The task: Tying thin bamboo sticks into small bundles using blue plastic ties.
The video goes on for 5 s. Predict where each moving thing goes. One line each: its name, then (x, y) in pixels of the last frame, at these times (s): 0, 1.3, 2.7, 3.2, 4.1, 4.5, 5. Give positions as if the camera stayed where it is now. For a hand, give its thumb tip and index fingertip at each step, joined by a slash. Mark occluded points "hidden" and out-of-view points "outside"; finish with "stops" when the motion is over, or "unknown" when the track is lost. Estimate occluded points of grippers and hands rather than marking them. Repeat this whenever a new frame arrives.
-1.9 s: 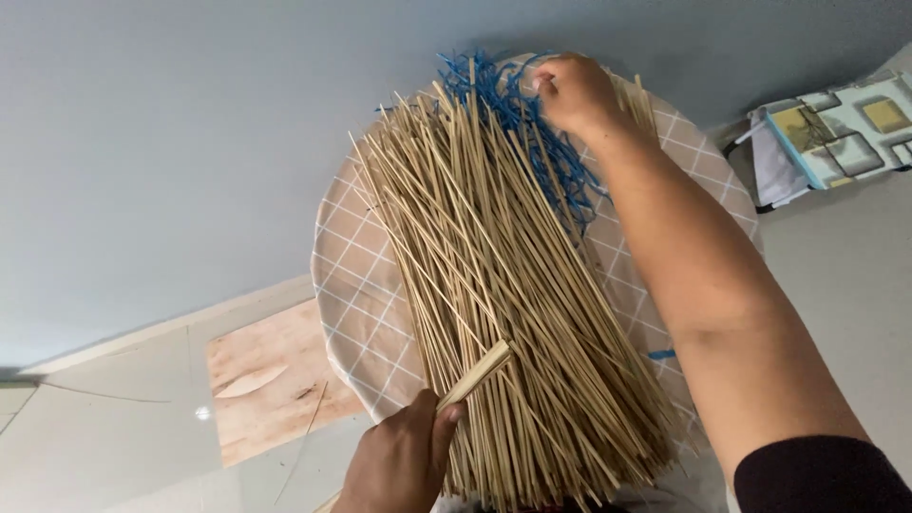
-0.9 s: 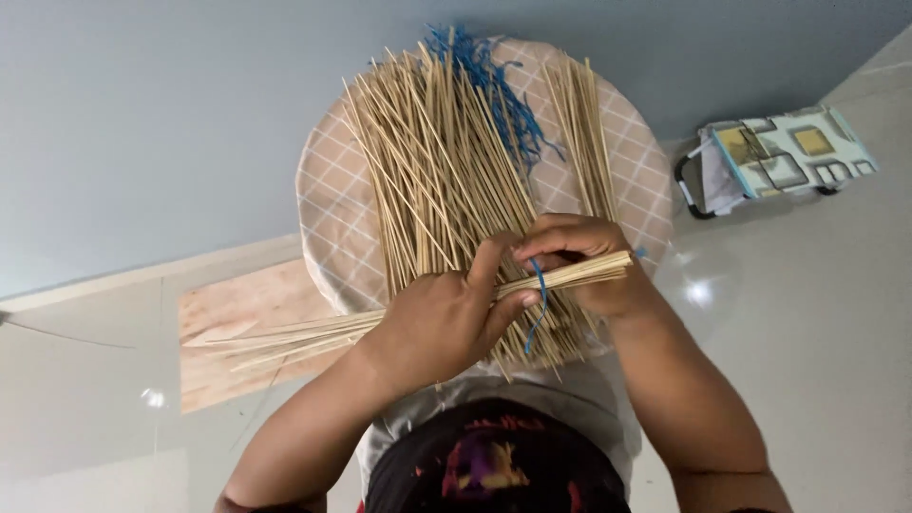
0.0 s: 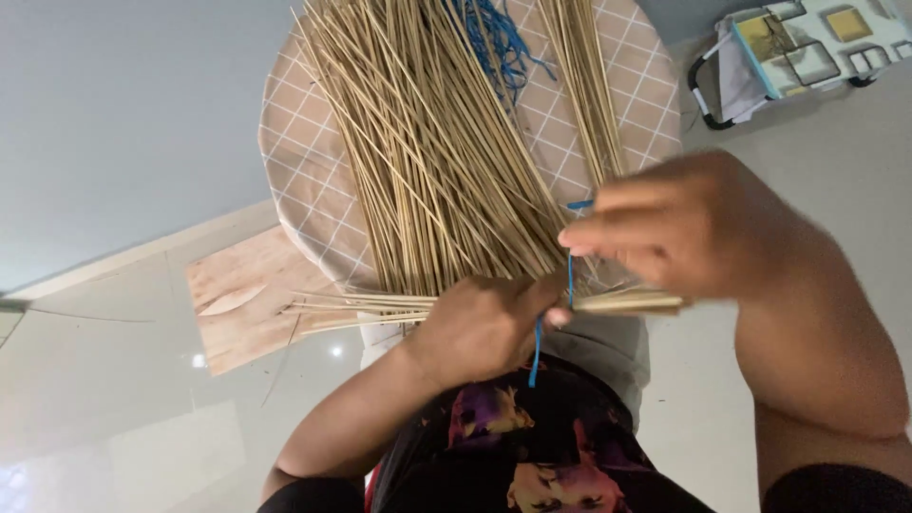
small bundle of bamboo sticks: (435, 308) (352, 338) (448, 123) (439, 125) (429, 155) (438, 155) (439, 166)
blue plastic tie: (570, 285) (514, 317) (506, 288) (512, 269) (492, 234) (494, 235) (500, 243)
left hand: (557, 309)/(566, 284) (497, 286)/(489, 276) (548, 280)/(553, 269) (504, 272)/(512, 255) (466, 242)/(472, 233) (487, 252)/(487, 246) (489, 255)/(489, 255)
right hand: (598, 229)/(571, 244) (519, 301)/(521, 313) (537, 290)/(534, 289) (511, 282)/(510, 273) (486, 273)/(482, 250) (501, 248)/(508, 203) (496, 263)/(495, 248)

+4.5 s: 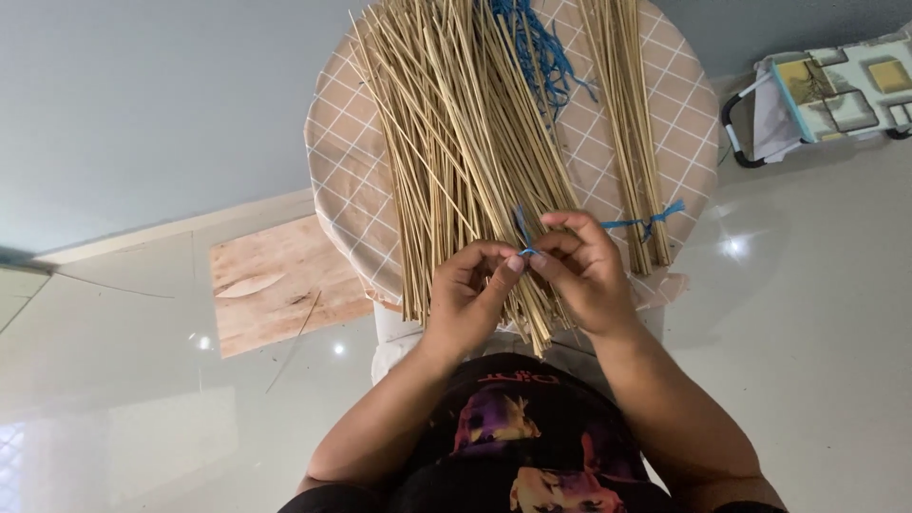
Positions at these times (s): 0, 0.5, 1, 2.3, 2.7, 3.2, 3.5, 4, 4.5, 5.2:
small bundle of bamboo sticks: (482, 168) (481, 179) (492, 179) (488, 180) (487, 174) (482, 183) (606, 130) (740, 69) (643, 87) (681, 27)
blue plastic tie: (527, 249) (531, 259) (525, 278) (529, 270) (523, 270) (529, 288) (565, 243) (621, 175) (594, 197) hidden
left hand: (520, 265)/(520, 260) (522, 269)/(523, 268) (504, 273)/(504, 251) (496, 277)/(503, 281) (478, 260)/(483, 273) (518, 259)/(520, 284) (557, 297)/(551, 281) (399, 245)/(389, 229) (411, 237)/(393, 224) (417, 241)/(401, 231)
right hand: (531, 263)/(542, 221) (524, 277)/(524, 262) (533, 281)/(526, 281) (581, 266)/(574, 263) (571, 278)/(566, 276) (600, 292)/(566, 267) (566, 267)/(563, 193) (638, 145)/(646, 136) (591, 176)/(592, 168) (618, 146)/(630, 117)

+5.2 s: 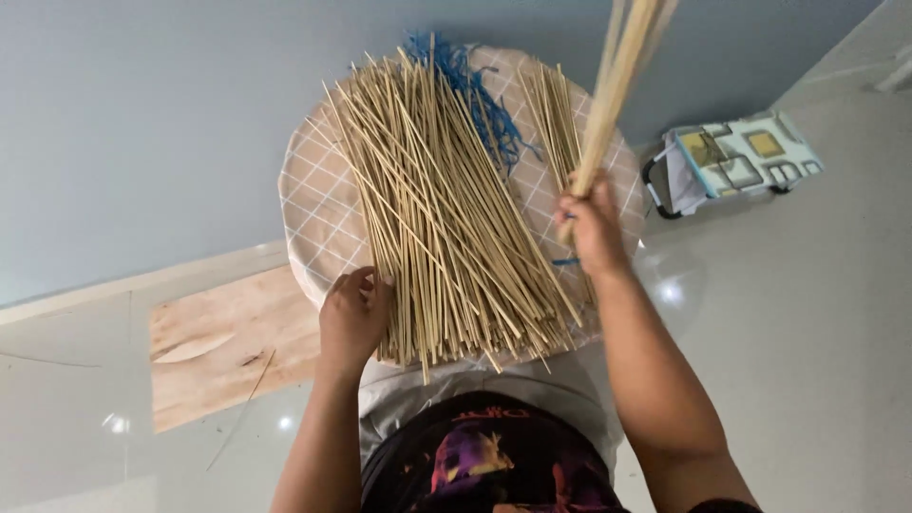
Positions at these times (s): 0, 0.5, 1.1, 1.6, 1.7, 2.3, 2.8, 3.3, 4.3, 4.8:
small bundle of bamboo sticks: (606, 107) (589, 181) stops
bunch of thin bamboo sticks: hidden hidden (362, 252) (350, 232) (343, 229) (335, 226) (340, 220) (330, 198) (316, 184) (352, 208)
left hand: (389, 283)/(374, 273) (398, 282)/(368, 272) (370, 273)/(367, 268) (358, 220)/(355, 242) (350, 223)/(349, 236) (337, 204)/(335, 211) (363, 217)/(354, 229) (345, 201)/(352, 218) (338, 183)/(338, 201) (378, 232)/(374, 233)
right hand: (564, 198)/(572, 175) (601, 233)/(606, 218) (599, 240)/(609, 226) (604, 245)/(615, 226) (608, 255)/(618, 237) (609, 272)/(617, 253) (604, 279)/(608, 257) (592, 288)/(598, 260) (535, 309)/(534, 284) (537, 309)/(535, 284)

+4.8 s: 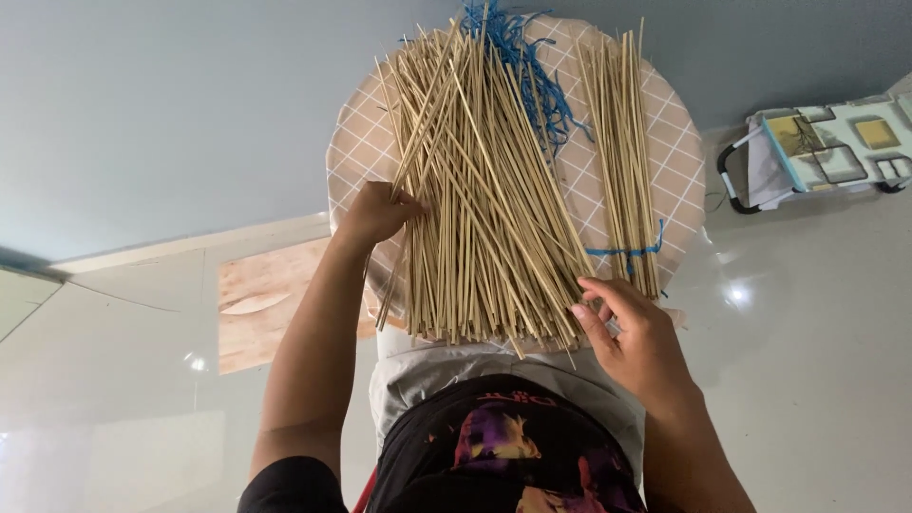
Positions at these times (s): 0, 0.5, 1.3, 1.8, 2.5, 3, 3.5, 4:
bunch of thin bamboo sticks: (396, 185) (370, 149) (319, 136) (228, 105) (407, 157) (493, 135) (608, 125) (483, 109)
left hand: (419, 211)/(416, 212) (378, 156)/(380, 166) (414, 235)/(429, 269) (372, 175)/(382, 213) (491, 229)/(517, 275) (508, 264)/(526, 272) (531, 286)/(539, 304) (502, 262)/(517, 285)
right hand: (576, 307)/(577, 281) (575, 309)/(575, 283) (483, 329)/(469, 353) (560, 307)/(569, 261) (539, 300)/(507, 334) (536, 292)/(525, 319) (542, 278)/(535, 273) (608, 252)/(604, 240)

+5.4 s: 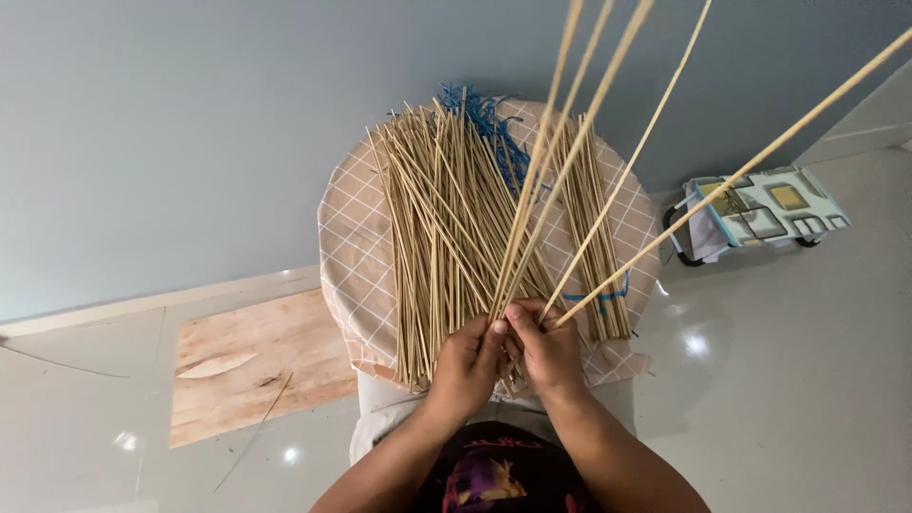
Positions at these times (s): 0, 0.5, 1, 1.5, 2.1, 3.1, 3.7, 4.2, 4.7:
bunch of thin bamboo sticks: (549, 185) (533, 200) (517, 208) (642, 228) (677, 229) (674, 241) (666, 222) (745, 237) (643, 198)
left hand: (504, 323)/(515, 353) (493, 320)/(499, 344) (481, 310)/(496, 326) (484, 315)/(504, 330) (505, 322)/(513, 343) (530, 343)/(525, 346) (503, 328)/(523, 346) (411, 303)/(419, 303) (401, 309)/(388, 325)
right hand: (508, 310)/(507, 313) (505, 312)/(504, 312) (551, 286)/(540, 293) (557, 289)/(552, 269) (539, 292)/(541, 278) (542, 286)/(534, 299) (529, 311)/(523, 287) (689, 229)/(683, 252) (592, 223)/(597, 254)

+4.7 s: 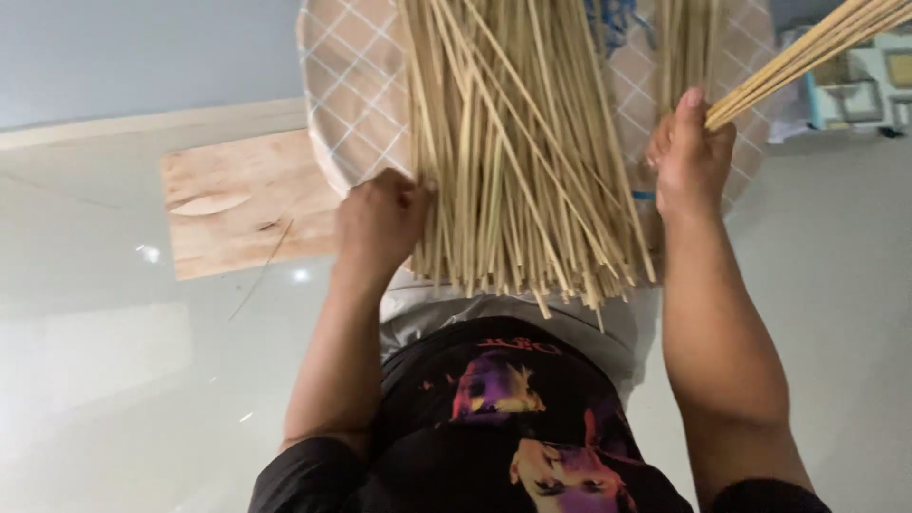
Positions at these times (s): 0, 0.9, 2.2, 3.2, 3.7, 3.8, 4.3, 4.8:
bunch of thin bamboo sticks: (791, 64) (892, 113) outside outside outside outside outside outside
few thin bamboo sticks: hidden (324, 79) (523, 1) (702, 39) hidden hidden hidden hidden
left hand: (425, 183)/(407, 200) (342, 161)/(343, 159) (498, 191)/(533, 203) (541, 236)/(566, 233) (477, 192)/(478, 178) (430, 156)/(430, 149) (434, 126)/(423, 130) (415, 99)/(417, 108)
right hand: (697, 95)/(688, 142) (762, 113)/(734, 166) (620, 206)/(609, 187) (606, 209)/(581, 188) (806, 125)/(765, 138) (843, 80)/(785, 121) (646, 97)/(633, 139) (703, 97)/(671, 148)

